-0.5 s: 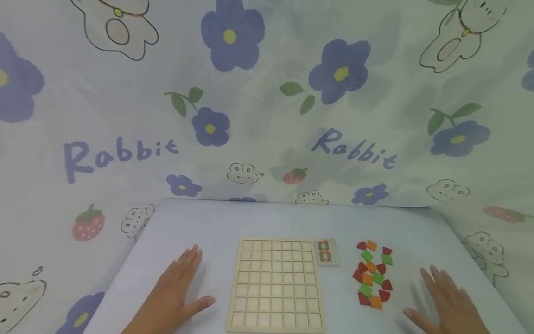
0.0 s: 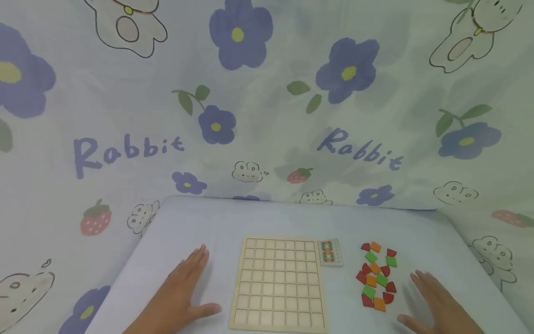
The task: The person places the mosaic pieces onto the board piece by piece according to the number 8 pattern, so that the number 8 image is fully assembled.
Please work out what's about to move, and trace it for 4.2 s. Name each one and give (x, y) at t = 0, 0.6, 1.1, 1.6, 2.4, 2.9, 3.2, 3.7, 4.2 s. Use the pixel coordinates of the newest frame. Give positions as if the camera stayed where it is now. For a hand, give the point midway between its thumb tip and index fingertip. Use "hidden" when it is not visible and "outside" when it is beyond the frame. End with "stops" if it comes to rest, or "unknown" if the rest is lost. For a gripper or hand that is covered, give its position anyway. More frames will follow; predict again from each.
orange square mosaic tile: (380, 304) (380, 304) (380, 304) (378, 302) (376, 303) (369, 293) (354, 281) (311, 256) (285, 243)
left hand: (205, 281) (221, 296) (228, 305) stops
right hand: (397, 300) (379, 307) (370, 314) (368, 312) (370, 310) (362, 300) (345, 288) (302, 262) (277, 247)

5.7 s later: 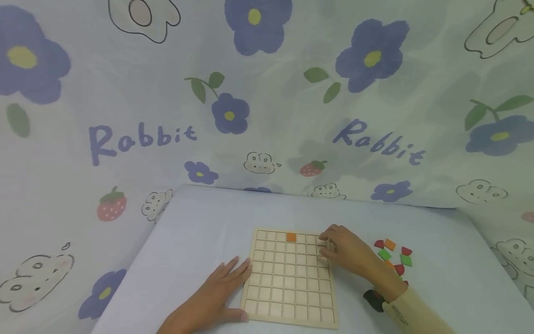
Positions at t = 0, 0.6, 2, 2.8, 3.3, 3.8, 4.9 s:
red quarter-circle mosaic tile: hidden hidden (403, 294) (401, 295) (402, 295) (395, 289) (317, 240)
right hand: (312, 248) (371, 278) (394, 303) (395, 305) (397, 303) (389, 295) (313, 242)

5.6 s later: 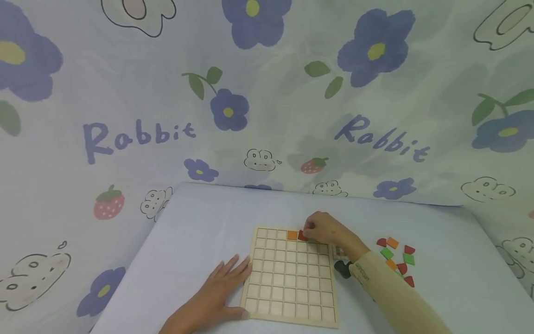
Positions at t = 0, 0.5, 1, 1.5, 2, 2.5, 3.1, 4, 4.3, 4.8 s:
right hand: (297, 236) (296, 237) (295, 238) (290, 236) (291, 235) (306, 233) (357, 256) (378, 293) stops

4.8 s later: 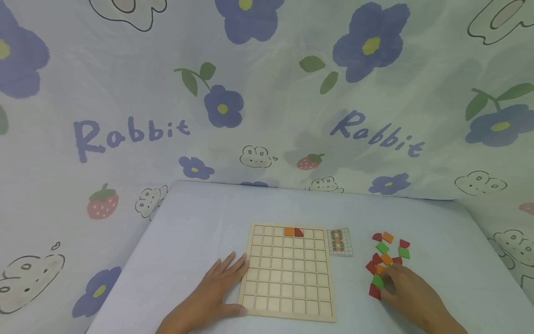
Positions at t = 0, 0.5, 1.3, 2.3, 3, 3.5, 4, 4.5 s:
green square mosaic tile: (378, 281) (363, 269) (313, 247) (299, 242) stops
right hand: (374, 290) (359, 278) (308, 252) (293, 246) (293, 245) (293, 245) (315, 241) (359, 252)

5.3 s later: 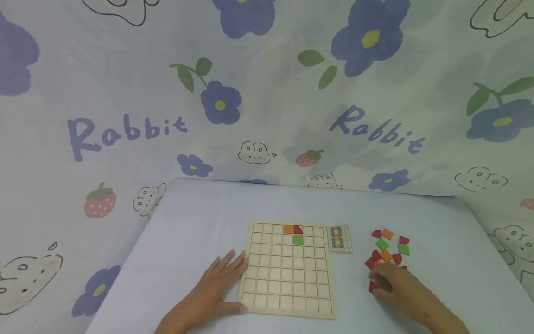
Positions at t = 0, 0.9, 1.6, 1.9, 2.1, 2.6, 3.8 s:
red quarter-circle mosaic tile: (372, 287) (375, 293) (359, 280) (344, 268) (330, 261) (301, 251) (297, 249)
right hand: (363, 290) (365, 289) (356, 279) (341, 267) (326, 260) (298, 248) (294, 250)

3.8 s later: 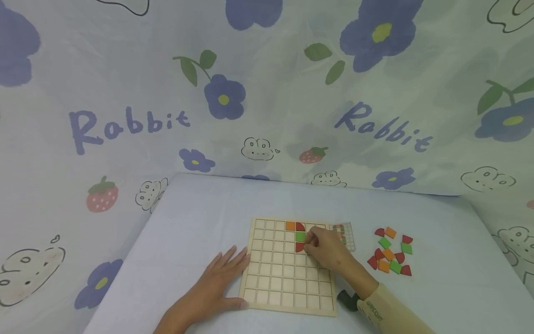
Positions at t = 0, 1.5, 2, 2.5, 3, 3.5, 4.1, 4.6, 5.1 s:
right hand: (297, 248) (327, 248) (365, 258) (383, 268) (381, 270) (386, 268) (377, 271) (377, 273) (376, 277)

